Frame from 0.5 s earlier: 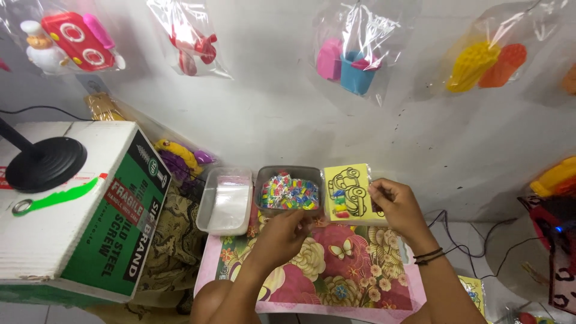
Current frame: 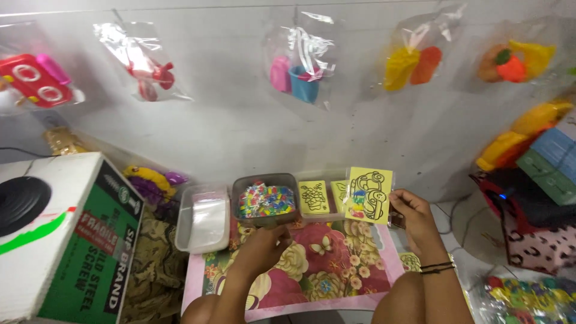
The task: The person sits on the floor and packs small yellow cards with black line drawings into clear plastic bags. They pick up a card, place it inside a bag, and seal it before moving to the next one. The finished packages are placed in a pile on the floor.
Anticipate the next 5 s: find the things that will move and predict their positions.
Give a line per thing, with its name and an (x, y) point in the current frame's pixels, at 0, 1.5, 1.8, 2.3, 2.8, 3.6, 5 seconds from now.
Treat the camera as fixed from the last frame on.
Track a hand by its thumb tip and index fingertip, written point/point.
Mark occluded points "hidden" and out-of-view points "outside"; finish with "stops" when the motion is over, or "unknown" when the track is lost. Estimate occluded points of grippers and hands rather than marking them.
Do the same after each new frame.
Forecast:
bagged yellow card with car drawing: (369, 195) outside outside outside outside outside (418, 323)
left hand: (287, 244)/(286, 241) (267, 244)/(263, 241) (261, 244)/(258, 241) (257, 249)/(255, 244) (256, 248)/(254, 244) (254, 244)/(254, 241) (255, 244)/(253, 239)
right hand: (392, 199)/(387, 198) outside outside outside outside outside/(428, 320) (406, 322)/(430, 314)

